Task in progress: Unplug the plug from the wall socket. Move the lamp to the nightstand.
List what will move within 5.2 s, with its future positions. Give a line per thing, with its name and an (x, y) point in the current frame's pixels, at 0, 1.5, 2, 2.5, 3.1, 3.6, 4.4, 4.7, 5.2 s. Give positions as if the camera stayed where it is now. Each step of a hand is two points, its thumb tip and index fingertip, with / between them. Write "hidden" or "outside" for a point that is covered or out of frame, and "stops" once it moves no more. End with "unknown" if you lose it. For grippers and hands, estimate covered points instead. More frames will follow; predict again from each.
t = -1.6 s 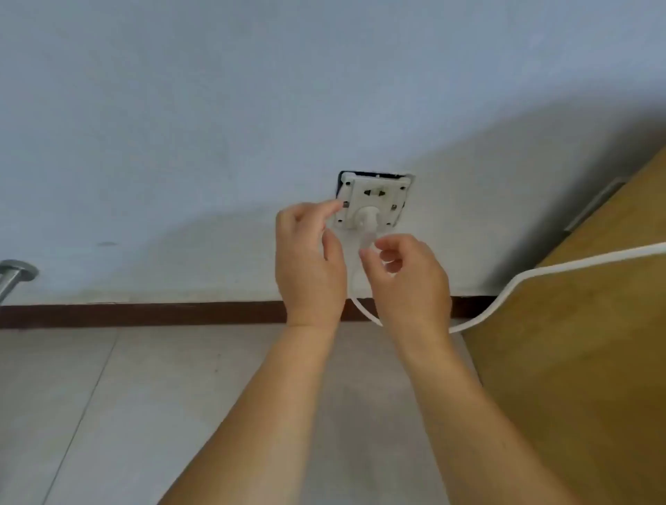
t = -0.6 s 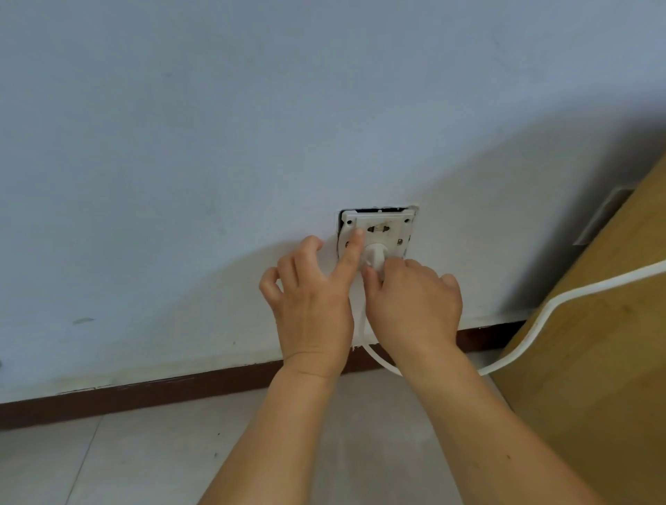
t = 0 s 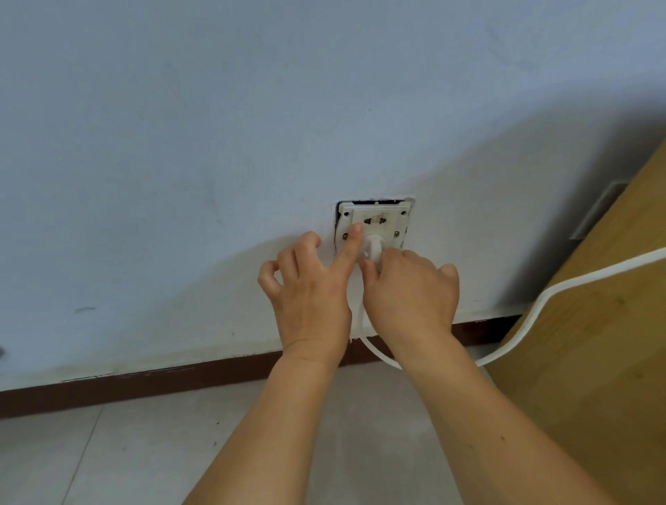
white power plug with cord: (373, 248) (373, 250) (415, 234) (481, 153) (637, 23) hidden hidden hidden hidden
left hand: (321, 291)/(351, 222) (309, 289)/(352, 215) (348, 277)/(369, 235) (476, 205)/(463, 223) (595, 111)/(575, 154) unknown
right hand: (368, 248)/(383, 270) (369, 250)/(383, 274) (403, 245)/(415, 273) (460, 169)/(481, 233) (611, 41)/(627, 157) unknown

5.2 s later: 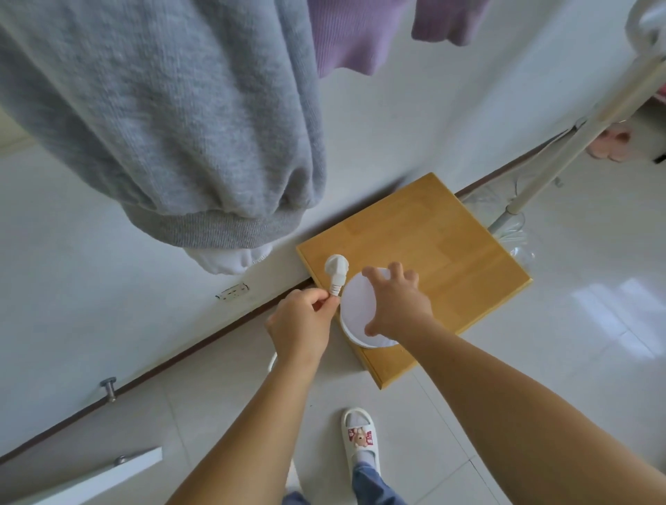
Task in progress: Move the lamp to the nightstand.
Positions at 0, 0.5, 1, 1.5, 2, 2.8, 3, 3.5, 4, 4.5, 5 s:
white power plug with cord: (336, 270) (386, 295) (635, 435) hidden hidden hidden hidden hidden hidden hidden hidden
white table lamp with pleated shade: (370, 307) (416, 336) (516, 454) outside hidden hidden hidden hidden hidden hidden hidden
left hand: (333, 290)/(332, 296) (380, 324)/(371, 340) (596, 475)/(587, 465) unknown
right hand: (368, 333)/(367, 270) (413, 383)/(438, 305) outside unknown

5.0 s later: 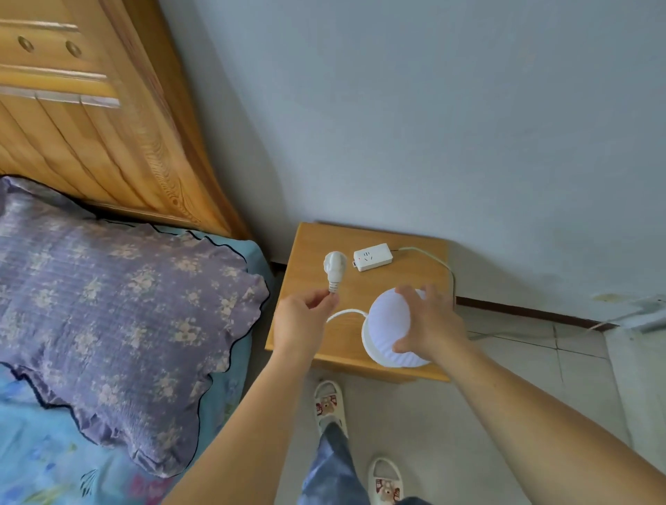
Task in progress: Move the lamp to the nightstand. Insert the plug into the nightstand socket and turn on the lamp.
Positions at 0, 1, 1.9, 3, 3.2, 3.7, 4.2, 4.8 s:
white power plug with cord: (335, 267) (345, 225) (355, 202) (372, 250) (372, 249) (368, 249) stops
white table lamp with pleated shade: (399, 328) (380, 308) (390, 307) stops
left hand: (335, 289)/(338, 292) (345, 244)/(347, 247) (352, 226)/(356, 228) (355, 259)/(355, 248) (359, 261)/(358, 245) (359, 263)/(359, 248) stops
right hand: (392, 344)/(398, 288) (360, 314)/(381, 268) (352, 207)/(361, 221) (371, 243)/(381, 258) (375, 246)/(376, 255) (368, 250)/(377, 256) stops

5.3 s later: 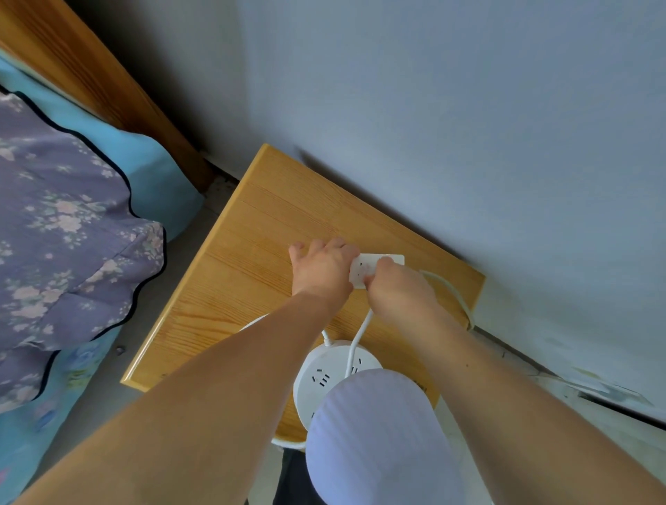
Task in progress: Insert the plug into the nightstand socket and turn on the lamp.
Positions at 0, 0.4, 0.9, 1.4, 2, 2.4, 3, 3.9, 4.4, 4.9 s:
left hand: (349, 278)/(357, 251) (348, 278)/(357, 250) (351, 280)/(356, 250) (347, 276)/(357, 251) (349, 275)/(358, 250) (351, 277)/(358, 250) (344, 289)/(359, 250) (273, 439)/(284, 389) outside/(307, 467) (322, 483)/(318, 450)
right hand: (371, 278)/(378, 276) (372, 278)/(379, 271) (372, 278)/(380, 273) (367, 281)/(376, 274) (368, 276)/(377, 271) (368, 276)/(375, 275) (401, 293)/(406, 324) (451, 423)/(441, 432) (416, 476)/(414, 486) (396, 462)/(388, 459)

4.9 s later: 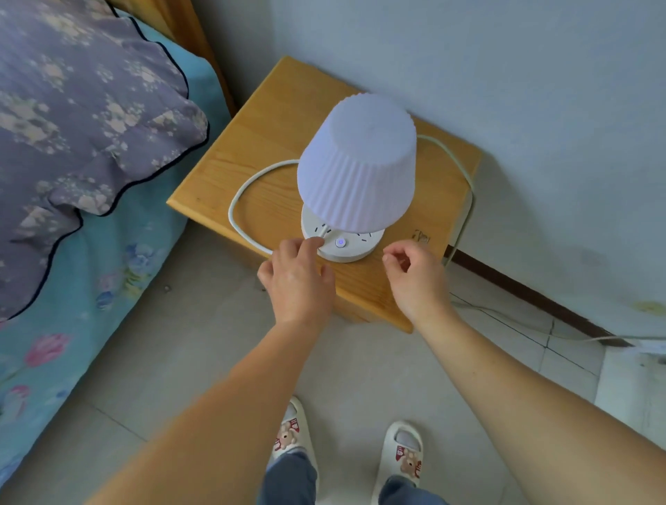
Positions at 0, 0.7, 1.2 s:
left hand: (319, 262)/(316, 237) (322, 238)/(317, 212) (325, 237)/(314, 211)
right hand: (390, 252)/(383, 251) (385, 199)/(366, 185) (368, 194)/(360, 175)

